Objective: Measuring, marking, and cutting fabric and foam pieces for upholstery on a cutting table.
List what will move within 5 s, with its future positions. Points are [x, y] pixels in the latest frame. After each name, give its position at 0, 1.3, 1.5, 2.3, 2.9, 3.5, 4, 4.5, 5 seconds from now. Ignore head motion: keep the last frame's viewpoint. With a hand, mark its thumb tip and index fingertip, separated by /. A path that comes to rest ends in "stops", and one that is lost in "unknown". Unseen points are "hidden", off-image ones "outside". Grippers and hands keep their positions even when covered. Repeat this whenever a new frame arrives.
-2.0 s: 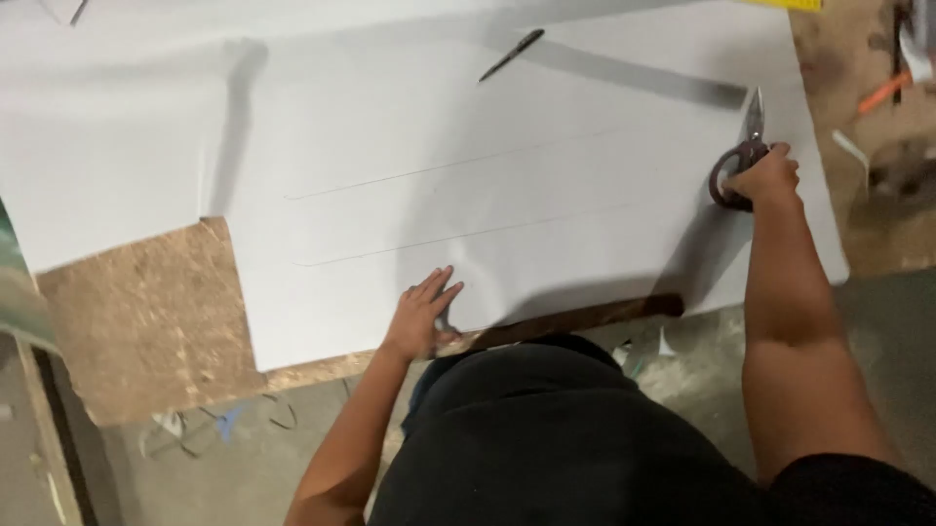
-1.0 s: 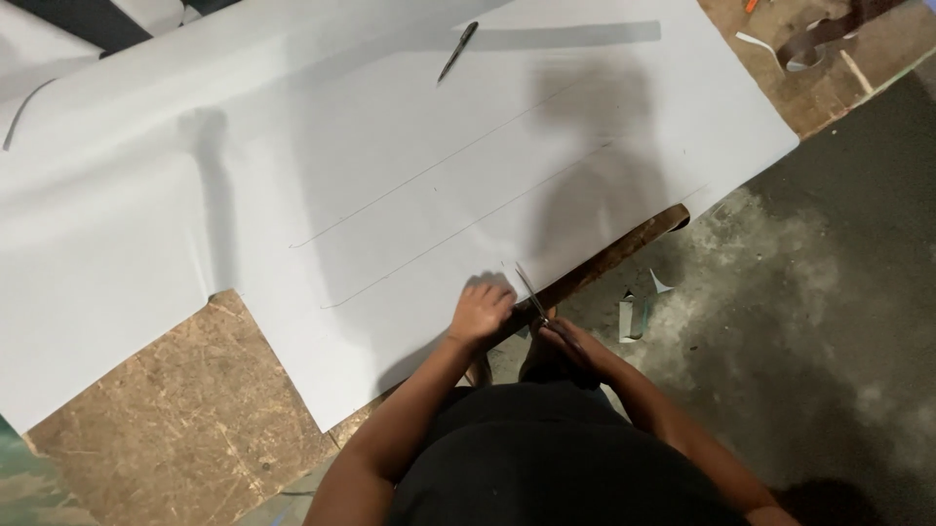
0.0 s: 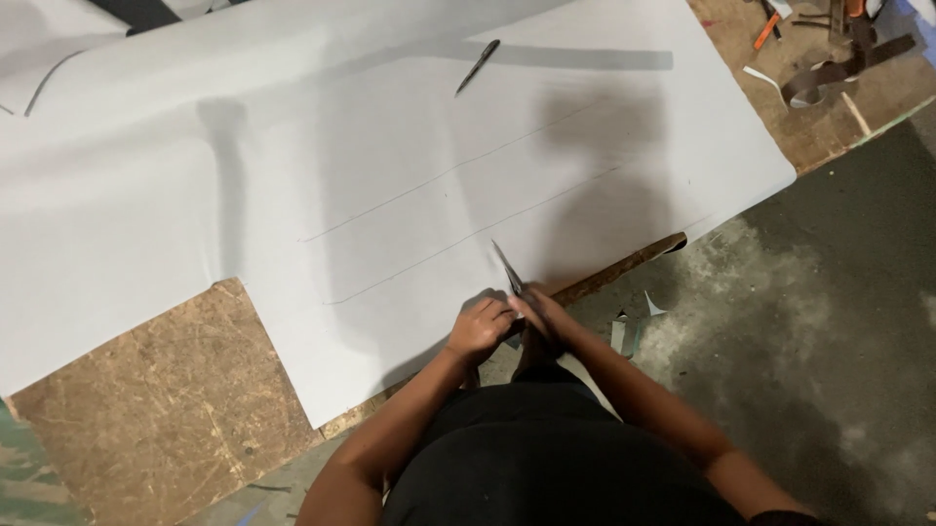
large scissors with maroon handles: [518, 289] [511, 256] [518, 240] [476, 247] [442, 275] [407, 302] [361, 324] [308, 354] [392, 229]
large white-backed upholstery sheet: [366, 175] [359, 169] [360, 163] [349, 168] [357, 173] [352, 173] [355, 178] [355, 180] [356, 150]
wide white-and-black fabric piece: hidden hidden hidden hidden hidden hidden hidden [378, 366] [389, 329]
left hand: [512, 314]/[509, 318] [487, 277]/[483, 256] [490, 278]/[486, 258] [497, 293]/[490, 272] [494, 308]/[491, 289] [495, 314]/[491, 297] [494, 321]/[489, 302] [493, 325]/[494, 301] [505, 308]/[504, 304]
right hand: [506, 302]/[513, 299] [503, 265]/[513, 277] [508, 252]/[516, 248] [481, 268]/[479, 253] [450, 296]/[453, 281] [407, 325]/[414, 305] [364, 345]/[371, 324] [304, 385]/[319, 354] [384, 259]/[381, 230]

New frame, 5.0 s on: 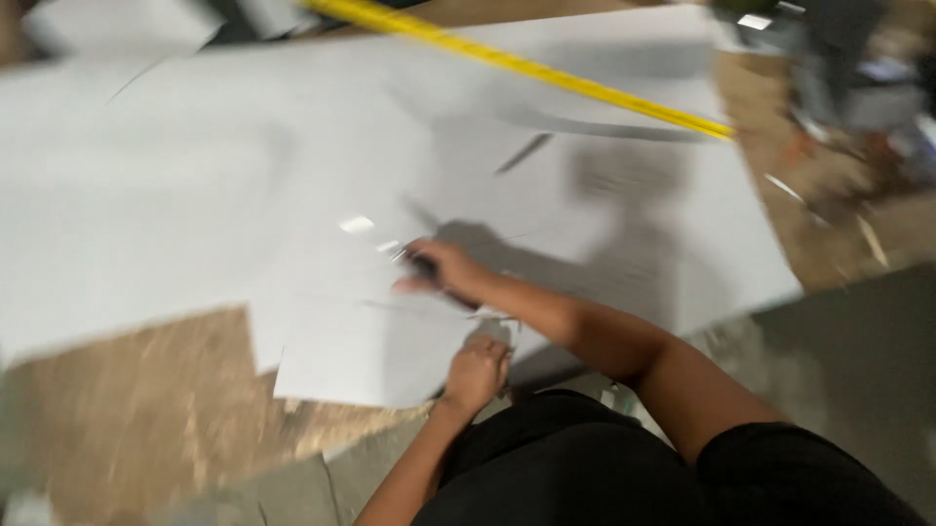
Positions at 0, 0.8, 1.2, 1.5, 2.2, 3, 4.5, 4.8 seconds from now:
large scissors with maroon handles: [415, 260] [700, 300] [659, 290] [662, 293] stops
wide white-and-black fabric piece: [388, 355] [444, 303] [540, 291] [527, 298] [540, 297] [553, 299] [534, 319] [547, 325]
left hand: [505, 357]/[505, 353] [371, 294]/[363, 302] [534, 277]/[520, 271] [500, 301]/[470, 260] [509, 308]/[506, 294] [520, 313]/[508, 284] [473, 274]/[495, 269] [527, 312]/[529, 307]
right hand: [400, 287]/[404, 258] [670, 294]/[667, 290] [636, 296]/[644, 283] [615, 302]/[623, 292] [595, 276]/[592, 263] [615, 274]/[623, 260] [602, 296]/[603, 283] [597, 310]/[602, 309]

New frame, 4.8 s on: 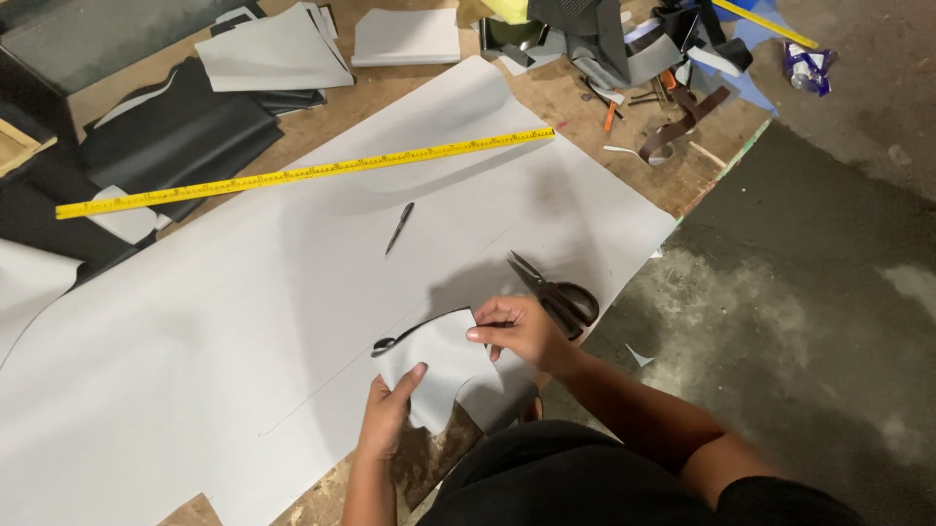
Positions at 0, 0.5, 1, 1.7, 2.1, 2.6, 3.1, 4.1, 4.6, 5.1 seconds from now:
large scissors with maroon handles: [550, 292] [551, 290] [511, 316] [483, 381] [485, 380] [486, 390] [476, 386] [443, 385] [434, 376] [414, 362]
wide white-and-black fabric piece: [442, 368] [430, 362] [429, 366] [435, 374] [429, 384] [413, 413] [399, 429] [305, 295] stops
left hand: [422, 366]/[429, 359] [419, 362]/[403, 359] [418, 374]/[384, 367] [419, 382]/[392, 371] [415, 392]/[391, 383] [399, 430]/[377, 405] [378, 452]/[360, 403] [425, 379]/[424, 381] [421, 382]/[421, 384] [419, 384]/[417, 390]
right hand: [469, 336]/[475, 332] [537, 306]/[539, 289] [520, 322]/[519, 322] [465, 407]/[463, 365] [477, 413]/[470, 384] [479, 425]/[473, 387] [474, 414]/[473, 389] [434, 404]/[449, 418] [414, 387]/[433, 386] [391, 368]/[421, 369]

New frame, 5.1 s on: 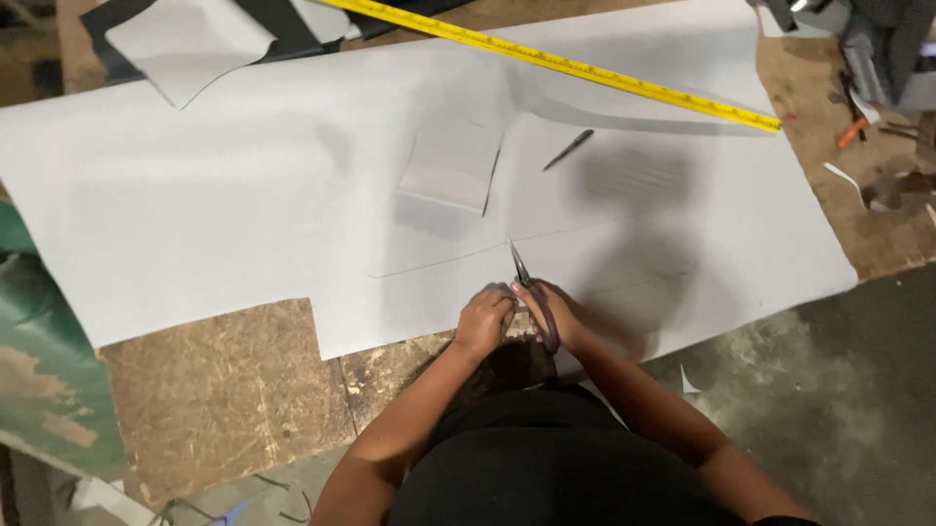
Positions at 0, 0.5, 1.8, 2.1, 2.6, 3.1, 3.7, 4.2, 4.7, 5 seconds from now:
large scissors with maroon handles: [528, 286] [525, 273] [492, 254] [471, 263] [428, 275] [352, 294] [461, 204] [612, 226] [636, 267] [632, 278]
large white-backed upholstery sheet: [431, 178] [424, 177] [416, 187] [416, 191] [409, 196] [410, 198] [429, 184] stops
narrow white-and-black fabric piece: hidden hidden hidden hidden hidden [405, 319] [500, 293] [455, 287] stops
left hand: [514, 307]/[511, 311] [498, 286]/[501, 279] [515, 294]/[511, 272] [518, 296]/[516, 275] [517, 295]/[513, 275] [519, 301]/[514, 283] [510, 314]/[509, 301] [422, 312]/[408, 299] [447, 295]/[403, 273] [421, 280]/[400, 280]
right hand: [509, 281]/[525, 295] [507, 272]/[523, 283] [496, 270]/[493, 262] [471, 279]/[473, 273] [425, 295]/[432, 282] [344, 317]/[353, 302] [449, 201]/[449, 205] [601, 230]/[610, 247] [626, 273]/[628, 274] [620, 286]/[624, 283]

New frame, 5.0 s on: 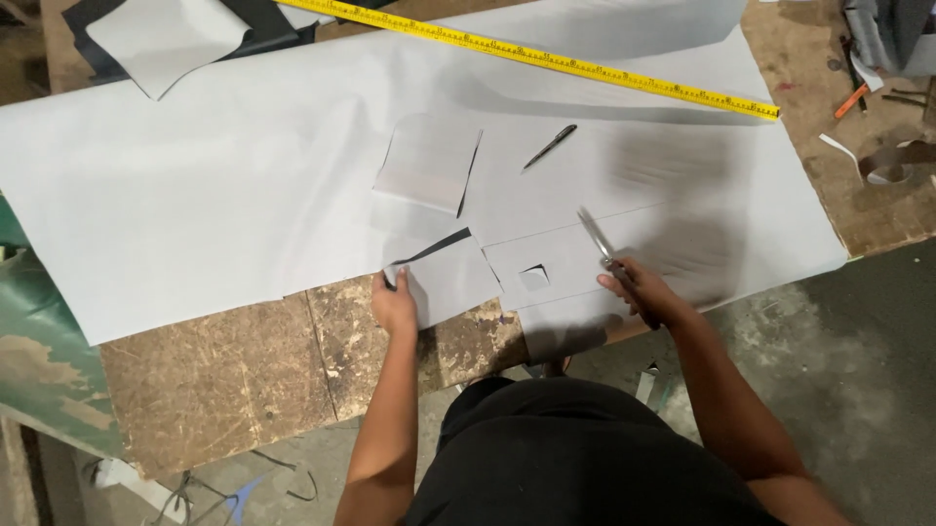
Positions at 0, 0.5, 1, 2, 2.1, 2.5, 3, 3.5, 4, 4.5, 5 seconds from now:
large scissors with maroon handles: [613, 266] [599, 268] [563, 238] [576, 214] [581, 216] [576, 239] [570, 273] [520, 328] stops
narrow white-and-black fabric piece: [446, 278] [445, 274] [444, 279] [473, 275] [477, 276] [491, 285] [490, 292] [479, 279] [478, 282] [469, 289] [461, 300]
left hand: [404, 270]/[385, 270] [404, 269]/[388, 268] [417, 269]/[419, 261] [460, 275]/[428, 251] [466, 276]/[436, 255] [490, 273]/[475, 256] [512, 302]/[486, 277] [475, 284]/[448, 269] [471, 283]/[445, 272] [467, 291]/[447, 272] [465, 302]/[446, 274]
right hand: [599, 274]/[607, 271] [579, 281]/[592, 270] [539, 255]/[549, 238] [535, 247]/[553, 210] [542, 247]/[558, 212] [537, 266]/[555, 230] [527, 288]/[552, 258] [491, 341]/[504, 308] [498, 343]/[500, 335] [497, 340]/[500, 321] [500, 343]/[504, 328]

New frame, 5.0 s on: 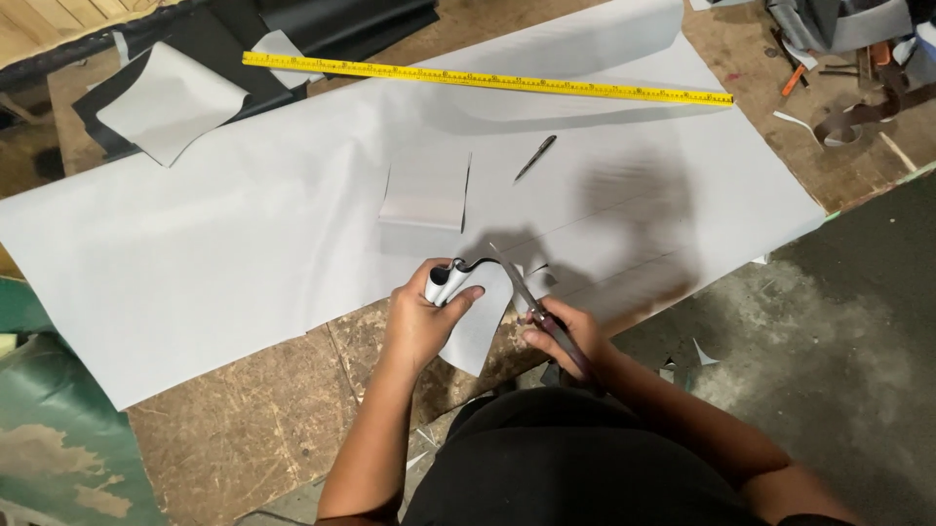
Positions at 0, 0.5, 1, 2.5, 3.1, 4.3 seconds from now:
large scissors with maroon handles: [537, 311] [543, 313] [560, 310] [673, 347] [688, 316] [695, 335]
large white-backed upholstery sheet: [407, 203] [407, 203] [407, 203] [407, 203] [407, 203] [426, 189]
narrow white-and-black fabric piece: [474, 310] [493, 288] [494, 293] [372, 182] stops
left hand: [484, 293]/[462, 271] [500, 269]/[470, 259] [508, 275]/[476, 258] [576, 300]/[588, 270] [613, 323]/[660, 305] [687, 312]/[698, 300]
right hand: [522, 331]/[523, 318] [525, 327]/[526, 311] [548, 325]/[543, 320] [689, 319]/[667, 336] [704, 295]/[668, 312] [706, 323]/[680, 319]

